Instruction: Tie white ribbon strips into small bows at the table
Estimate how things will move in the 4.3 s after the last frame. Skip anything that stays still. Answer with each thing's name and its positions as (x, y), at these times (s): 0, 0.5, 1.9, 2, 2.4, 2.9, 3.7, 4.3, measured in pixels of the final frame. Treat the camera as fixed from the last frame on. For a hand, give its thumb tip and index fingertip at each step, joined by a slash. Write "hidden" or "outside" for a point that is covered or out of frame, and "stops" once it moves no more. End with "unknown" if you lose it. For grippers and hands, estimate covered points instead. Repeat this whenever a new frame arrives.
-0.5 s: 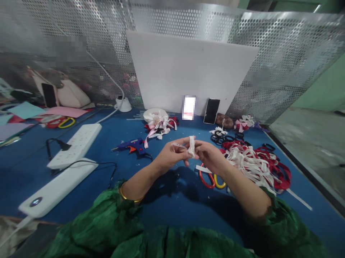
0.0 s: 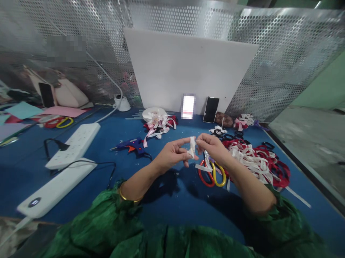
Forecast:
left hand: (195, 157)/(196, 139) (190, 155)/(192, 139) (193, 152)/(192, 135) (193, 152)/(192, 135) (193, 150)/(192, 134) (193, 150)/(190, 135) (193, 155)/(193, 141) (187, 141)/(195, 143)
right hand: (197, 141)/(201, 147) (193, 145)/(194, 150) (192, 146)/(191, 141) (193, 148)/(191, 147) (198, 138)/(201, 142) (197, 140)/(198, 145) (194, 145)/(197, 149) (193, 151)/(193, 154)

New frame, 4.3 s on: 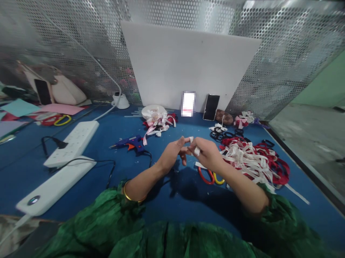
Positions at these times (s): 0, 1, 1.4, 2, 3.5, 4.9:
white ribbon strip: (192, 145) (188, 147) (189, 145) (196, 155) (195, 150) (195, 154)
left hand: (187, 139)/(195, 141) (186, 141)/(189, 142) (189, 143)/(189, 142) (195, 148)/(192, 156) (196, 153)/(194, 156) (193, 158)/(196, 157)
right hand: (193, 149)/(193, 152) (196, 140)/(197, 148) (195, 140)/(199, 149) (201, 148)/(203, 156) (201, 151)/(201, 153) (195, 155)/(199, 157)

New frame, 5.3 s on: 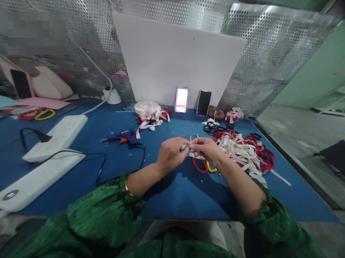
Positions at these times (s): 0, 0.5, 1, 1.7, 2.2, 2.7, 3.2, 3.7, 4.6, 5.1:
white ribbon strip: (189, 145) (191, 146) (190, 145) (191, 145) (191, 144) (190, 143) (190, 142) (188, 140) stops
left hand: (188, 147)/(191, 146) (189, 147)/(193, 145) (191, 146)/(190, 147) (190, 145)/(190, 145) (189, 143)/(188, 143) (191, 141)/(188, 147) (190, 141)/(187, 146) (185, 135)/(183, 142) (192, 140)/(187, 140) (185, 136)/(181, 140)
right hand: (189, 147)/(192, 146) (191, 147)/(192, 146) (192, 146)/(191, 147) (191, 146)/(192, 147) (192, 143)/(192, 145) (192, 142)/(193, 145) (192, 142)/(191, 143) (197, 138)/(195, 135) (193, 140)/(190, 145) (192, 142)/(191, 149)

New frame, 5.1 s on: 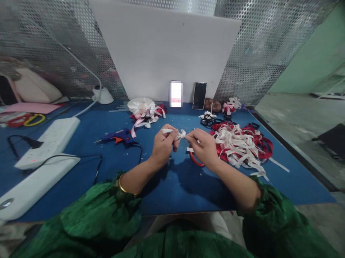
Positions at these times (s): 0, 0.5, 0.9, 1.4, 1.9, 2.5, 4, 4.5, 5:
left hand: (180, 131)/(176, 135) (180, 131)/(176, 135) (184, 137)/(181, 141) (182, 131)/(184, 139) (186, 135)/(186, 140) (188, 140)/(186, 143) (184, 138)/(182, 144) (183, 132)/(184, 137) (182, 137)/(183, 139)
right hand: (188, 137)/(188, 143) (187, 138)/(188, 145) (186, 142)/(183, 144) (192, 134)/(191, 138) (188, 135)/(189, 143) (189, 136)/(192, 144) (183, 142)/(187, 149) (185, 138)/(187, 145) (185, 137)/(189, 145)

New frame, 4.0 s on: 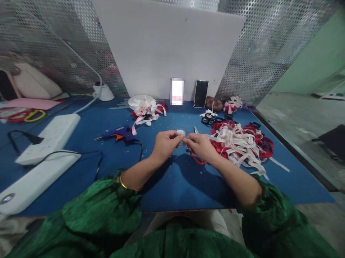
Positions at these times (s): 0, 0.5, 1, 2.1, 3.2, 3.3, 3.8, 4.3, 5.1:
white ribbon strip: (182, 135) (185, 131) (188, 132) (190, 131) (186, 138) (186, 137) (186, 136) (187, 132) (187, 135)
left hand: (185, 135)/(183, 142) (184, 130)/(185, 135) (184, 135)/(184, 137) (184, 132)/(186, 133) (186, 134)/(187, 135) (186, 134)/(185, 134) (187, 134)/(184, 136) (186, 132)/(185, 133) (188, 137)/(186, 141)
right hand: (184, 140)/(188, 147) (186, 136)/(188, 143) (186, 135)/(190, 143) (188, 133)/(186, 138) (189, 132)/(188, 137) (188, 133)/(187, 137) (187, 134)/(190, 140) (188, 133)/(189, 138) (188, 134)/(192, 142)

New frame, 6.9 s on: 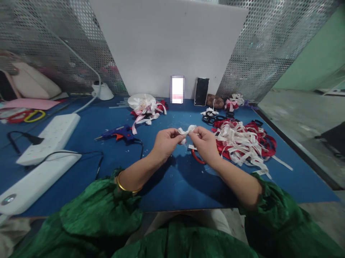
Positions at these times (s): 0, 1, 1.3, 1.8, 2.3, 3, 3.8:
left hand: (189, 136)/(185, 139) (188, 132)/(187, 135) (185, 131)/(187, 132) (185, 129)/(186, 133) (188, 133)/(187, 132) (188, 132)/(186, 130) (186, 132)/(184, 131)
right hand: (190, 133)/(193, 139) (191, 131)/(193, 138) (183, 137)/(184, 140) (185, 139)/(188, 145) (182, 138)/(183, 146) (193, 131)/(191, 125) (192, 133)/(190, 129)

